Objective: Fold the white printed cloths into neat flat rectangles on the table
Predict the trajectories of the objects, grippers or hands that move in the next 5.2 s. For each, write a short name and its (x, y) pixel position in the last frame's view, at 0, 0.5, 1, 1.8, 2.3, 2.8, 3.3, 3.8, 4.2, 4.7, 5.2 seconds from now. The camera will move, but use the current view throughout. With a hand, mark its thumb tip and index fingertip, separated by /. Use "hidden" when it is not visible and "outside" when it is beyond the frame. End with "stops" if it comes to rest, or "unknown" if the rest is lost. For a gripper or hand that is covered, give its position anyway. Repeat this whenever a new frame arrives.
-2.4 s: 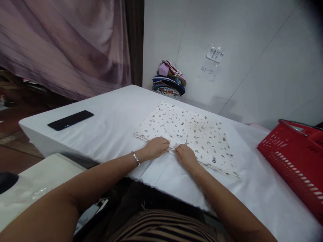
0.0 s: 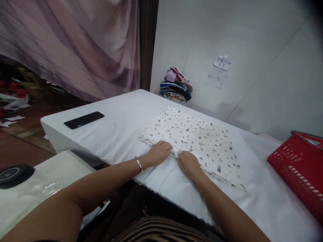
left hand: (169, 153)/(168, 155) (169, 152)/(168, 154) (160, 148)/(161, 150) (155, 147)/(156, 147) (151, 147)/(150, 149) (157, 147)/(157, 149) (158, 148)/(155, 152) (157, 151)/(158, 152) (162, 150)/(162, 151) (164, 152)/(163, 154) (154, 149)/(158, 149)
right hand: (180, 158)/(179, 159) (173, 154)/(171, 152) (173, 153)/(172, 155) (172, 155)/(171, 156) stops

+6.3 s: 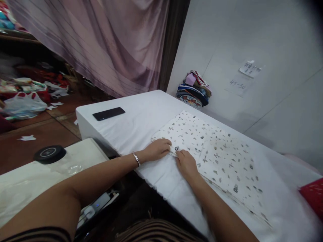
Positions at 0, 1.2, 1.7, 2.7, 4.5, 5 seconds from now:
white printed cloth: (208, 150) (211, 152) (209, 152) (207, 151) (199, 145) (201, 146)
left hand: (168, 151)/(169, 153) (163, 150)/(168, 148) (159, 141)/(160, 142) (155, 131)/(156, 133) unknown
right hand: (178, 157)/(176, 154) (172, 154)/(170, 151) (171, 151)/(169, 150) (162, 146)/(160, 144) (259, 203)/(265, 213) (258, 207)/(264, 213)

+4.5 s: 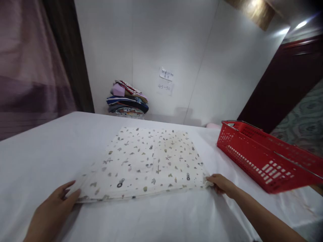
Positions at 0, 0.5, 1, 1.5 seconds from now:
white printed cloth: (151, 159) (154, 160) (157, 161) (160, 162)
right hand: (206, 177)/(211, 182) (206, 182)/(210, 182) (208, 180)/(210, 174) (176, 188)/(174, 185)

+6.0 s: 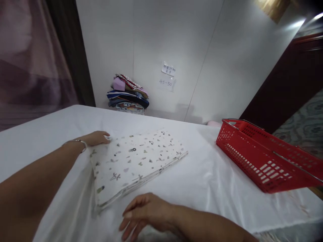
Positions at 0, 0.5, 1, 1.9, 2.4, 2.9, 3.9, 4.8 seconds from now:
white printed cloth: hidden (137, 162) (145, 155) (153, 144) (149, 152) stops

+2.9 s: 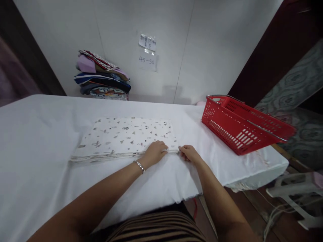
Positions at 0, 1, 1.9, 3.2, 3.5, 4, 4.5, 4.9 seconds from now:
left hand: (166, 152)/(167, 152) (168, 151)/(169, 150) (158, 150)/(160, 151) (149, 152)/(151, 153) (147, 151)/(149, 152) (150, 152)/(151, 153) (151, 151)/(152, 151) (149, 151)/(151, 154)
right hand: (179, 147)/(181, 152) (178, 150)/(175, 150) (176, 150)/(172, 150) (167, 152)/(164, 151) (167, 150)/(165, 150) (167, 149)/(165, 151) (164, 153)/(162, 149) (165, 151)/(162, 150)

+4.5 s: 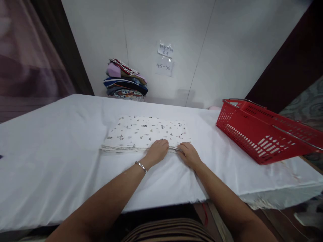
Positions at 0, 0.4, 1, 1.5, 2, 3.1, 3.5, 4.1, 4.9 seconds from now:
left hand: (167, 147)/(168, 148) (166, 148)/(167, 151) (166, 150)/(167, 152) (165, 150)/(165, 152) (152, 149)/(152, 150) (151, 147)/(151, 149) (151, 149)/(151, 152) (150, 149)/(150, 153) (152, 151)/(152, 152)
right hand: (179, 151)/(177, 148) (180, 149)/(177, 149) (180, 151)/(177, 151) (169, 150)/(168, 152) (173, 150)/(169, 151) (171, 148)/(168, 150) (168, 151)/(164, 150) stops

